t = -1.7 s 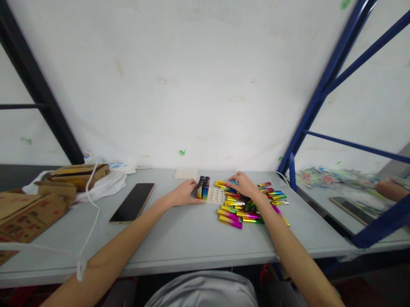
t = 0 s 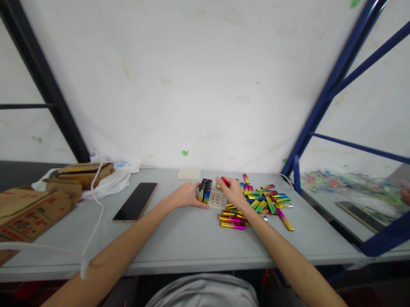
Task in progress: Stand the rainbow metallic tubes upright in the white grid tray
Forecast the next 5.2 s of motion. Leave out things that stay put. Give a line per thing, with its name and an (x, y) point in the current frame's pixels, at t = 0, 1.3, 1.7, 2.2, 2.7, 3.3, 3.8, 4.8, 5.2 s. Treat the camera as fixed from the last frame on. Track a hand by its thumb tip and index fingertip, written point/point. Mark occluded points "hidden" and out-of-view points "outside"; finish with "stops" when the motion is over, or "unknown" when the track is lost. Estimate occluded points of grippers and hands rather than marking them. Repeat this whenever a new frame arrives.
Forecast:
red and gold metallic tube: (225, 182) (221, 182) (218, 186) (215, 186) stops
blue and gold metallic tube: hidden (237, 183) (237, 183) (237, 183) (234, 182) (233, 174) (228, 177) (224, 182) (217, 189)
right hand: (217, 178)/(224, 189) (216, 181)/(214, 182) (214, 186)/(218, 191) (215, 188)/(214, 182) (233, 183)/(234, 181) (233, 176)/(231, 173) (223, 174)/(223, 180) (217, 180)/(221, 187) (215, 182)/(218, 188)

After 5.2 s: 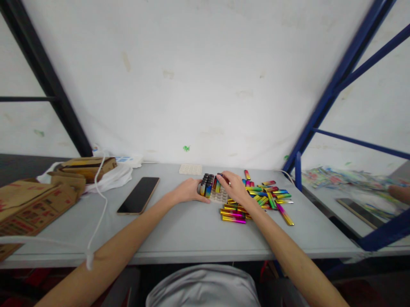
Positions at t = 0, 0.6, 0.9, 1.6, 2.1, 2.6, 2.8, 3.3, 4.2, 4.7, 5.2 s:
red and gold metallic tube: (247, 175) (247, 175) (247, 175) (247, 170) (246, 171) (231, 167) (231, 172) (232, 174) (216, 183) stops
right hand: (217, 177)/(220, 183) (215, 182)/(219, 187) (215, 184)/(221, 189) (246, 167)/(246, 168) (245, 172)/(244, 169) (229, 167)/(229, 168) (226, 167)/(227, 175) (226, 171)/(230, 181) (214, 186)/(219, 191) stops

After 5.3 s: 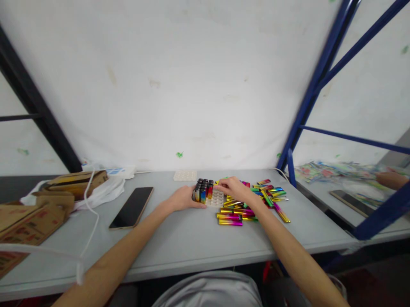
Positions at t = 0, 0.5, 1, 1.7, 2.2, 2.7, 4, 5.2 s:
magenta and gold metallic tube: (231, 223) (231, 222) (228, 216) (223, 170) (224, 178) (222, 183) (211, 188) (208, 192)
right hand: (213, 187)/(219, 194) (232, 227)/(228, 220) (232, 218)/(227, 216) (222, 168)/(222, 169) (222, 169)/(220, 173) (221, 172)/(222, 188) (208, 188)/(211, 188) (233, 168)/(233, 181)

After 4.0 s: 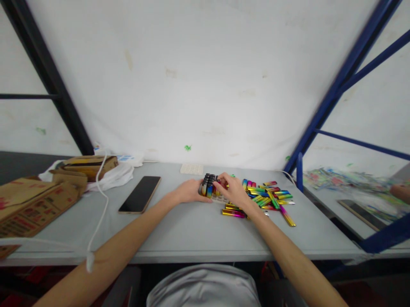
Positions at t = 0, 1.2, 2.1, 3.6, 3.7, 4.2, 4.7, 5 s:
green and gold metallic tube: (228, 177) (228, 177) (230, 178) (233, 176) (232, 176) (222, 184) (214, 186) (212, 188)
right hand: (215, 182)/(217, 183) (242, 166)/(240, 178) (231, 178)/(231, 179) (226, 173)/(231, 183) (225, 172)/(228, 182) (218, 180)/(225, 188) (215, 187)/(217, 191) (212, 194)/(219, 196)

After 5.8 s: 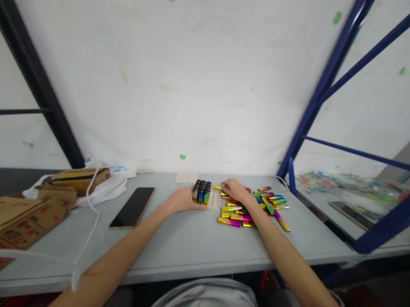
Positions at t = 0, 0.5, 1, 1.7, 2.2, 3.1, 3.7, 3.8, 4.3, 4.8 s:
dark brown and gold metallic tube: (222, 188) (227, 181) (225, 185) (225, 184) (221, 181) (213, 190) stops
right hand: (221, 189)/(222, 189) (226, 178)/(228, 175) (224, 176)/(222, 179) (219, 182)/(226, 193) (219, 180)/(217, 185) (212, 196)/(213, 195) (239, 180)/(237, 177) (244, 180)/(242, 176) (248, 180)/(247, 180) (249, 197)/(250, 196)

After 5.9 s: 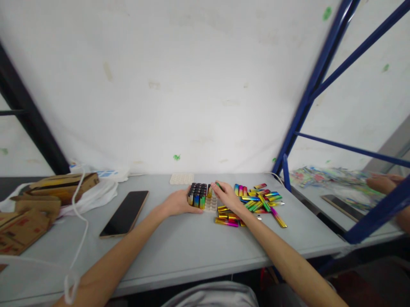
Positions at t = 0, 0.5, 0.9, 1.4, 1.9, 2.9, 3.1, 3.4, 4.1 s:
green and gold metallic tube: (220, 187) (219, 187) (213, 195) (210, 194) stops
blue and gold metallic tube: (236, 189) (236, 189) (236, 189) (236, 189) (236, 189) (229, 181) (227, 182) (224, 184) (222, 186)
right hand: (212, 185)/(218, 194) (213, 185)/(214, 190) (209, 192)/(216, 198) (209, 195)/(216, 199) (234, 173)/(236, 185) (227, 174)/(228, 181) (227, 175)/(224, 179) (217, 179)/(220, 189) (214, 183)/(218, 192)

